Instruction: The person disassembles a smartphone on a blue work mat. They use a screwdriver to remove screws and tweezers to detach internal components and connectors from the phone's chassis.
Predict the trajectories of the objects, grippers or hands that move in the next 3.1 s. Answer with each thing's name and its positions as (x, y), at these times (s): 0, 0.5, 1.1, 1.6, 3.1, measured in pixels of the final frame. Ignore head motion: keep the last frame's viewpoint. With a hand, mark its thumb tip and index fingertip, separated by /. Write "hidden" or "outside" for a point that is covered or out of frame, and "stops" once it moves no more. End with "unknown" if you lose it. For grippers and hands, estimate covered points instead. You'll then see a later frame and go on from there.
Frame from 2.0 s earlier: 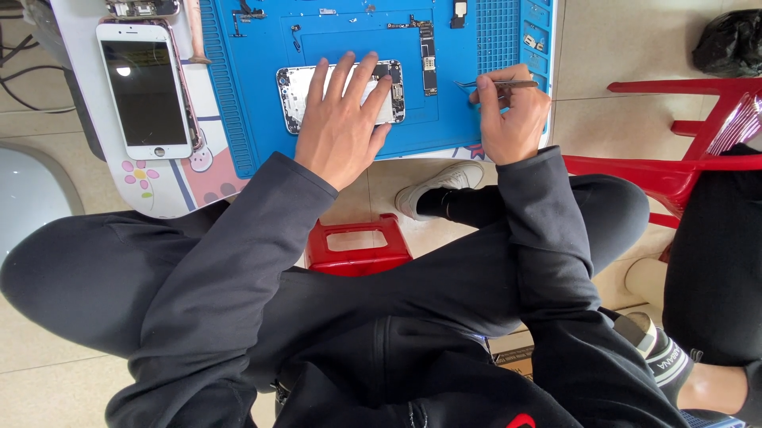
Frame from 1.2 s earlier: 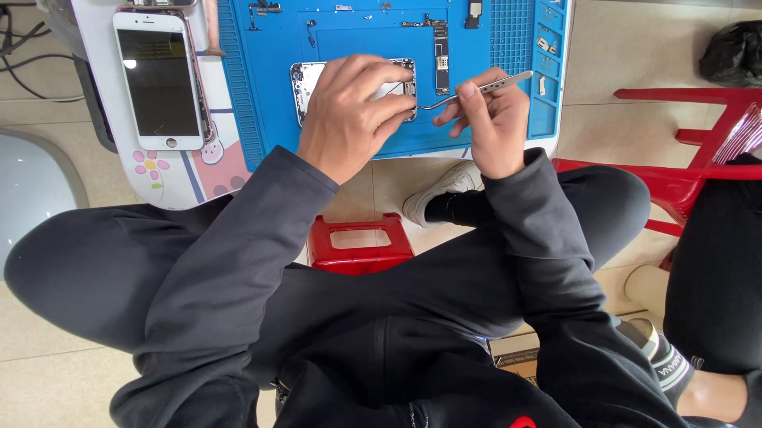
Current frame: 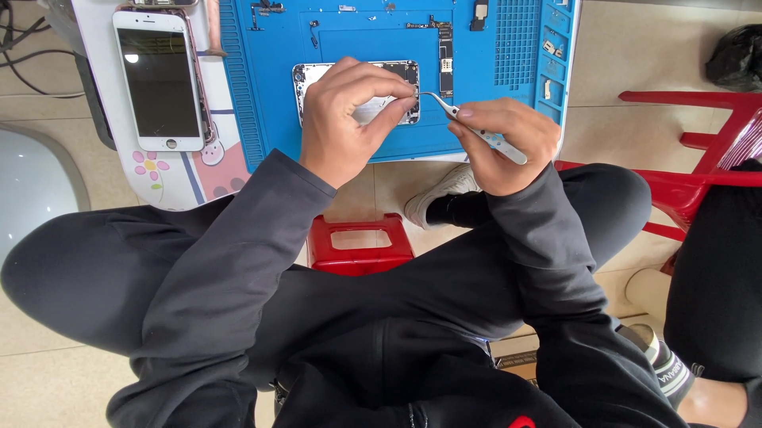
curved metal tweezers: (475, 126) (469, 128) (468, 80) (451, 77) (454, 76)
left hand: (414, 96)/(411, 94) (415, 97)/(412, 94) (398, 97)/(395, 74) (394, 106)/(394, 70) (394, 105)/(396, 69)
right hand: (449, 118)/(460, 116) (445, 121)/(454, 118) (454, 74)/(454, 77) (434, 72)/(430, 76) (437, 71)/(433, 74)

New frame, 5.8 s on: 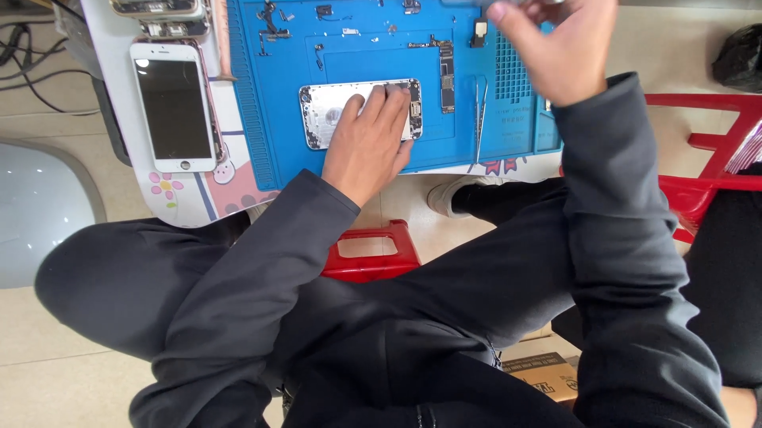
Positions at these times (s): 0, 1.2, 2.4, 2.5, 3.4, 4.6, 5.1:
silver precision screwdriver: hidden (437, 62) (429, 71) (428, 76) hidden (429, 69) hidden
right hand: (492, 2)/(509, 8) (417, 79)/(420, 66) (404, 74)/(412, 47) (399, 77)/(420, 62) (422, 57)/(407, 50) (434, 41)/(427, 29) outside

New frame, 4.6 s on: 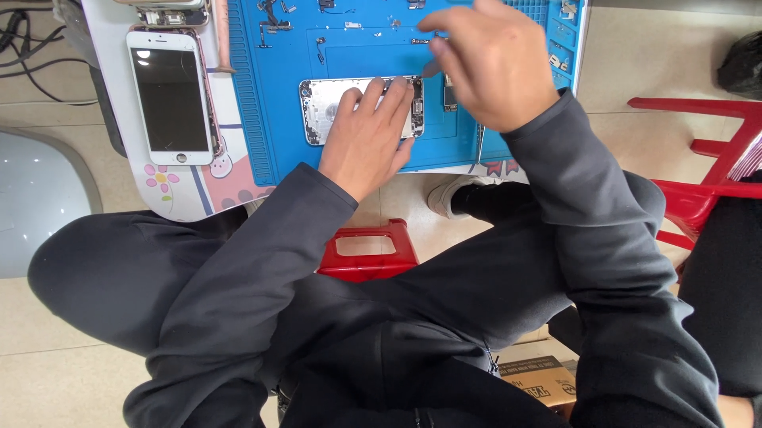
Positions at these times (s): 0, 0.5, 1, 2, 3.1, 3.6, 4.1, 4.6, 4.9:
silver phone chassis: (361, 111) (361, 111) (361, 111) (361, 111) (360, 111) (366, 59) (398, 80) (376, 84) (362, 76)
curved metal tweezers: (481, 133) (481, 133) (481, 133) (481, 133) (481, 133) (481, 133) (481, 133) (480, 130) (486, 117)
left hand: (415, 138)/(407, 85) (408, 138)/(410, 90) (406, 144)/(402, 97) (381, 150)/(372, 106) (356, 133)/(346, 42) (385, 120)/(340, 63) (388, 137)/(371, 97) (338, 117)/(346, 93) (329, 112)/(334, 79)
right hand: (440, 37)/(433, 25) outside outside (396, 98)/(391, 91) (391, 85)/(389, 87) (399, 95)/(401, 91) (435, 123)/(432, 123) (484, 115)/(497, 119) (499, 100)/(504, 101)

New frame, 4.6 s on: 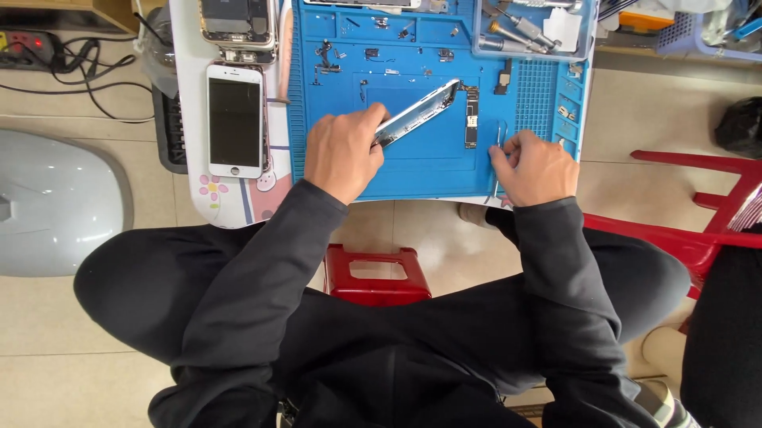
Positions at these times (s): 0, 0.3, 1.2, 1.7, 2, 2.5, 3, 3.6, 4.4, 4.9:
silver phone chassis: (407, 119) (396, 111) (409, 132) (410, 133) (411, 132) (408, 132) (413, 137) (410, 137) (410, 137) (410, 130)
curved metal tweezers: (499, 160) (509, 150) (445, 34) (424, 25) (415, 30) (447, 79) (460, 122) (464, 116) (445, 122) (449, 161)
left hand: (372, 145)/(381, 125) (364, 140)/(372, 113) (361, 127)/(380, 128) (361, 130)/(381, 129) (361, 139)/(381, 131) (400, 119)/(401, 113) (407, 123)/(420, 113) (409, 124)/(409, 125) (408, 123)/(409, 122) (400, 153)/(398, 113)
right hand: (499, 152)/(510, 156) (512, 140)/(517, 141) (439, 36)/(442, 29) (416, 26)/(415, 22) (414, 28)/(413, 27) (445, 77)/(444, 81) (456, 117)/(448, 121) (457, 116)/(457, 109) (447, 121)/(448, 116) (459, 159)/(460, 159)

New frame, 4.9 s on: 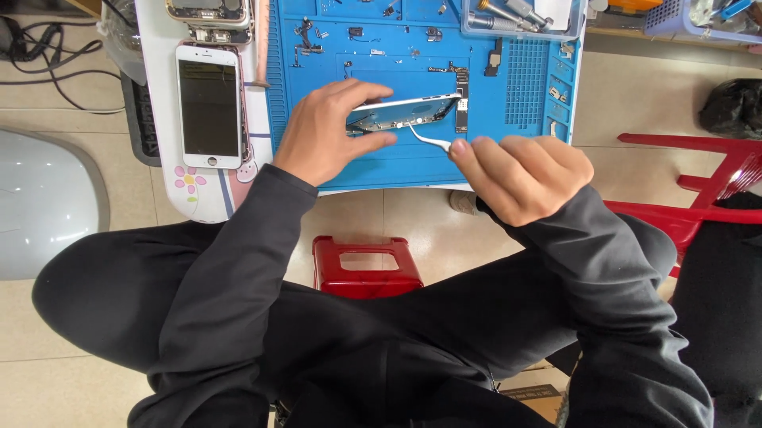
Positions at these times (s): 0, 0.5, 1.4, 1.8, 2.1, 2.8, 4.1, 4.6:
silver phone chassis: (401, 115) (389, 102) stops
curved metal tweezers: (445, 145) (404, 147) (380, 139) (379, 140) (385, 133) (404, 127) (392, 131) (388, 131)
left hand: (391, 140)/(388, 97) (355, 119)/(369, 89) (353, 123)/(365, 82) (354, 126)/(363, 84) (352, 126)/(360, 86) (358, 126)/(364, 90) stops
right hand: (455, 144)/(457, 143) (412, 152)/(413, 148) (400, 144)/(387, 137) (400, 145)/(387, 137) (398, 140)/(399, 139) (402, 131)/(400, 126) (398, 134)/(396, 131) (400, 135)/(394, 132)

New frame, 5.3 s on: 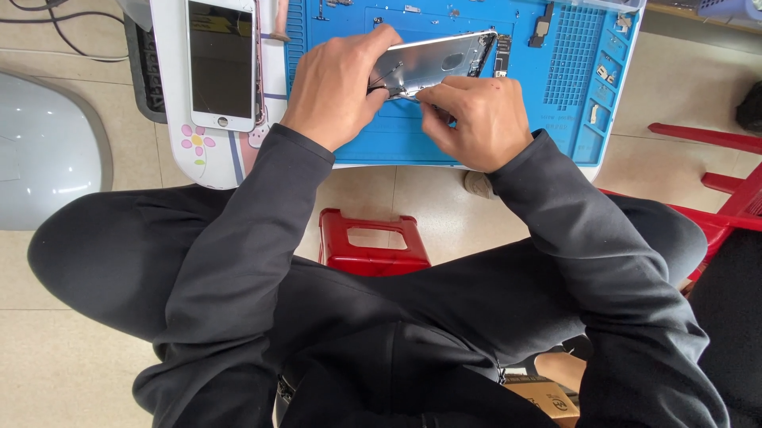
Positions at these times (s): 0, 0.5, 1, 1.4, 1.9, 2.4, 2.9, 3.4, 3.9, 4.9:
silver phone chassis: (430, 65) (429, 65) (428, 65) (429, 73) (425, 81) (413, 77) (412, 77) (436, 79) (444, 76) (443, 83)
curved metal tweezers: (416, 100) (417, 99) (463, 57) (531, 15) outside outside outside outside (558, 50) (520, 55)
left hand: (385, 89)/(393, 52) (383, 89)/(390, 52) (381, 89)/(390, 52) (381, 88)/(394, 60) (370, 82)/(392, 75) (363, 78)/(390, 65) (365, 77)/(391, 64) (380, 76)/(411, 65) (435, 97)/(425, 49) (444, 72)/(445, 65)
right hand: (427, 100)/(422, 104) (429, 99)/(421, 100) (483, 65)/(469, 61) (520, 92)/outside outside outside outside outside (540, 41)/(534, 51) (499, 52)/(495, 56)

